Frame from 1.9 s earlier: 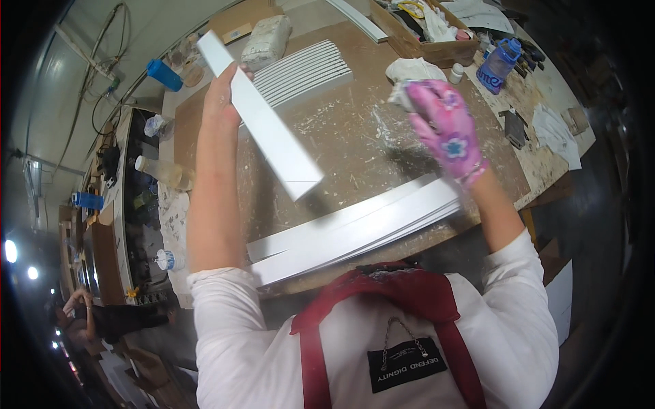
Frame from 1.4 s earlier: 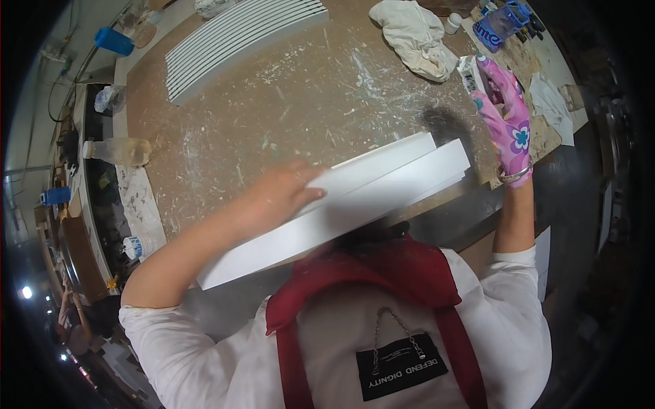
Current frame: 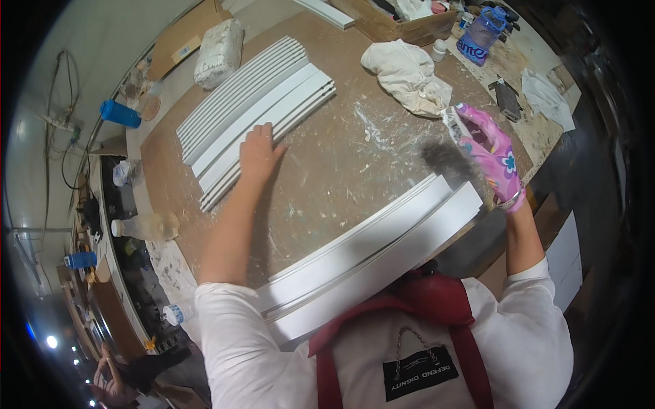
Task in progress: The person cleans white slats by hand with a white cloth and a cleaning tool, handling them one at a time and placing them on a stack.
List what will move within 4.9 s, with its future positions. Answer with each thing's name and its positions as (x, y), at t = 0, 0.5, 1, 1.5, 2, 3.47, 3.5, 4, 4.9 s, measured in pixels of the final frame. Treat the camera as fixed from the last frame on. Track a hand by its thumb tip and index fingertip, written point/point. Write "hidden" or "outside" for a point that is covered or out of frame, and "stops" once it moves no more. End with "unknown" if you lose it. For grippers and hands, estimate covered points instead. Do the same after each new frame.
paint-crusted cleaning block: (453, 127) (453, 133) (442, 105) (428, 122) (414, 88) (441, 94) (441, 97) (436, 108) (382, 193)
bunch of white slats: (266, 140) (293, 159) (299, 156) (292, 178) (300, 161) (293, 163) (292, 165) (199, 96) (225, 109)
white slat: (269, 144) (293, 163) (299, 161) (292, 182) (302, 165) (297, 167) (296, 170) (292, 186) (292, 186)
left hand: (281, 146)/(267, 129) (305, 162)/(288, 148) (304, 180)/(281, 168) (294, 188)/(274, 177) (298, 192)/(278, 180) (307, 179)/(290, 161) (306, 177)/(288, 161) (168, 80)/(203, 84) (171, 96)/(182, 83)
right hand: (460, 141)/(459, 110) (467, 141)/(459, 115) (449, 117)/(440, 81) (438, 128)/(424, 102) (434, 115)/(429, 53) (458, 102)/(445, 72) (460, 105)/(448, 75) (447, 121)/(445, 77) (404, 208)/(410, 166)

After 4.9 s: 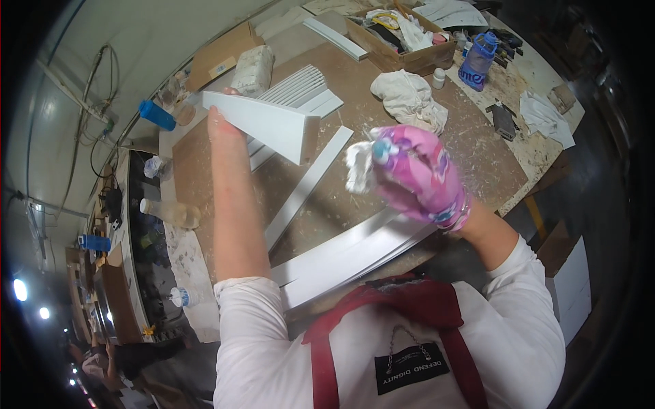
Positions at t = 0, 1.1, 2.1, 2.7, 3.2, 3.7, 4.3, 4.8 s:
paint-crusted cleaning block: (359, 167) (387, 68) (481, 95) (478, 113) (444, 130) (401, 129) (398, 120) (410, 75)
bunch of white slats: (256, 120) (274, 118) (262, 148) (335, 241) (344, 241) stops
white slat: (306, 186) (306, 186) (306, 186) (306, 186) (303, 188) (259, 101) (265, 109) (301, 134)
left hand: (213, 102)/(224, 92) (254, 108)/(260, 99) (316, 136)/(319, 101) (373, 233)/(378, 202) (315, 190)/(300, 177) (221, 72)/(229, 73) (225, 95)/(234, 90) (269, 87)/(283, 88)
right hand: (379, 183)/(375, 144) (388, 88)/(392, 53) (489, 100)/(494, 77) (483, 118)/(489, 95) (450, 130)/(450, 107) (412, 147)/(409, 103) (399, 141)/(403, 99) (409, 99)/(421, 59)

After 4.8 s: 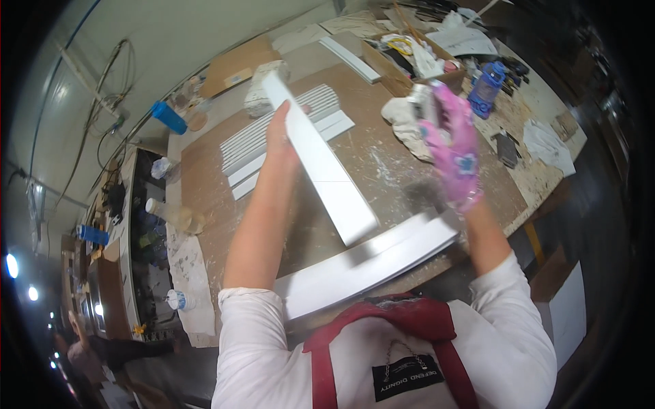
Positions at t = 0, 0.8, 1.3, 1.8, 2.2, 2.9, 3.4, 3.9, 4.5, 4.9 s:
paint-crusted cleaning block: (423, 105) (332, 191) (491, 128) (487, 154) (466, 156) (444, 152) (421, 126) (410, 109) (385, 185) (377, 195)
white slat: (312, 153) (346, 173) (331, 204) (351, 262) stops
pair of white slats: (289, 153) (289, 153) (289, 153) (289, 153) (290, 157) (317, 170) (336, 177) (309, 147) (276, 137) (292, 135)
left hand: (285, 104)/(297, 106) (344, 191)/(338, 173) (341, 204)/(337, 200) (355, 264)/(363, 241) (297, 169)/(284, 152) (310, 187)/(305, 166) (306, 206)/(309, 180) (286, 187)/(287, 156) (240, 93)/(249, 96) (252, 104)/(260, 106)
right hand: (420, 129)/(434, 90) (352, 200)/(340, 151) (510, 139)/(500, 112) (502, 159)/(488, 143) (485, 159)/(472, 143) (450, 156)/(446, 137) (429, 136)/(423, 112) (416, 126)/(414, 96) (390, 208)/(396, 175) (391, 209)/(385, 198)

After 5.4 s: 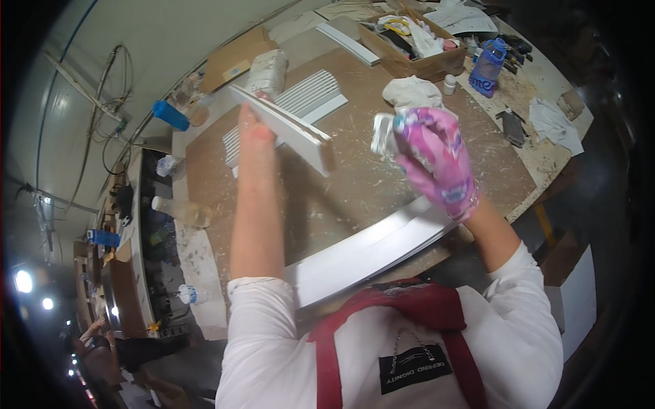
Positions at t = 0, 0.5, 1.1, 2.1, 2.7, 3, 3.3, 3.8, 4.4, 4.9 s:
paint-crusted cleaning block: (385, 136) (334, 201) (466, 127) (451, 143) (429, 111) (439, 97) (432, 82) (396, 139) (394, 141) (369, 179)
pair of white slats: (278, 121) (307, 125) (328, 154) (357, 245) stops
pair of white slats: (297, 123) (297, 123) (297, 123) (302, 141) (332, 159) (337, 145) (333, 134) (231, 123) (258, 116) (286, 105)
left hand: (247, 95)/(258, 91) (309, 93)/(309, 97) (317, 163)/(317, 156) (305, 153)/(292, 144) (320, 178)/(315, 156) (316, 183)/(314, 156) (308, 180)/(305, 153) (187, 82)/(204, 85) (223, 83)/(242, 84) (247, 83)/(251, 82)
right hand: (403, 146)/(402, 119) (357, 212)/(356, 185) (468, 144)/(472, 112) (456, 149)/(459, 129) (439, 127)/(434, 97) (448, 104)/(445, 76) (444, 100)/(444, 64) (403, 160)/(410, 107) (400, 157)/(401, 118) (384, 186)/(376, 180)

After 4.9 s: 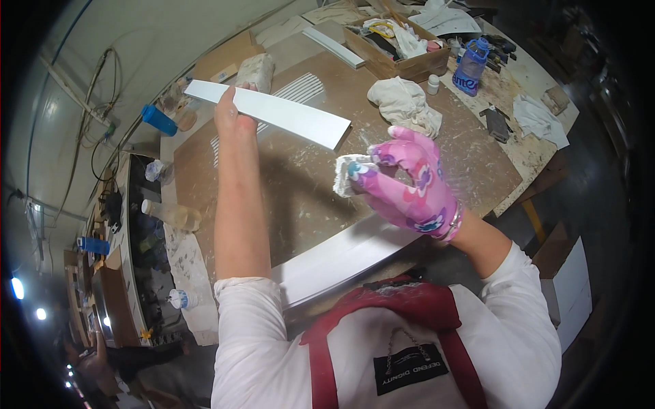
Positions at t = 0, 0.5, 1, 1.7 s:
paint-crusted cleaning block: (351, 175) (441, 117) (429, 133) (363, 193)
pair of white slats: (268, 108) (237, 156) (340, 234) (324, 228)
left hand: (229, 87)/(233, 87) (235, 112)/(245, 113) (340, 220)/(347, 198) (249, 125)/(236, 122)
right hand: (367, 181)/(359, 175) (440, 131)/(443, 99) (431, 152)/(433, 116) (371, 211)/(363, 175)

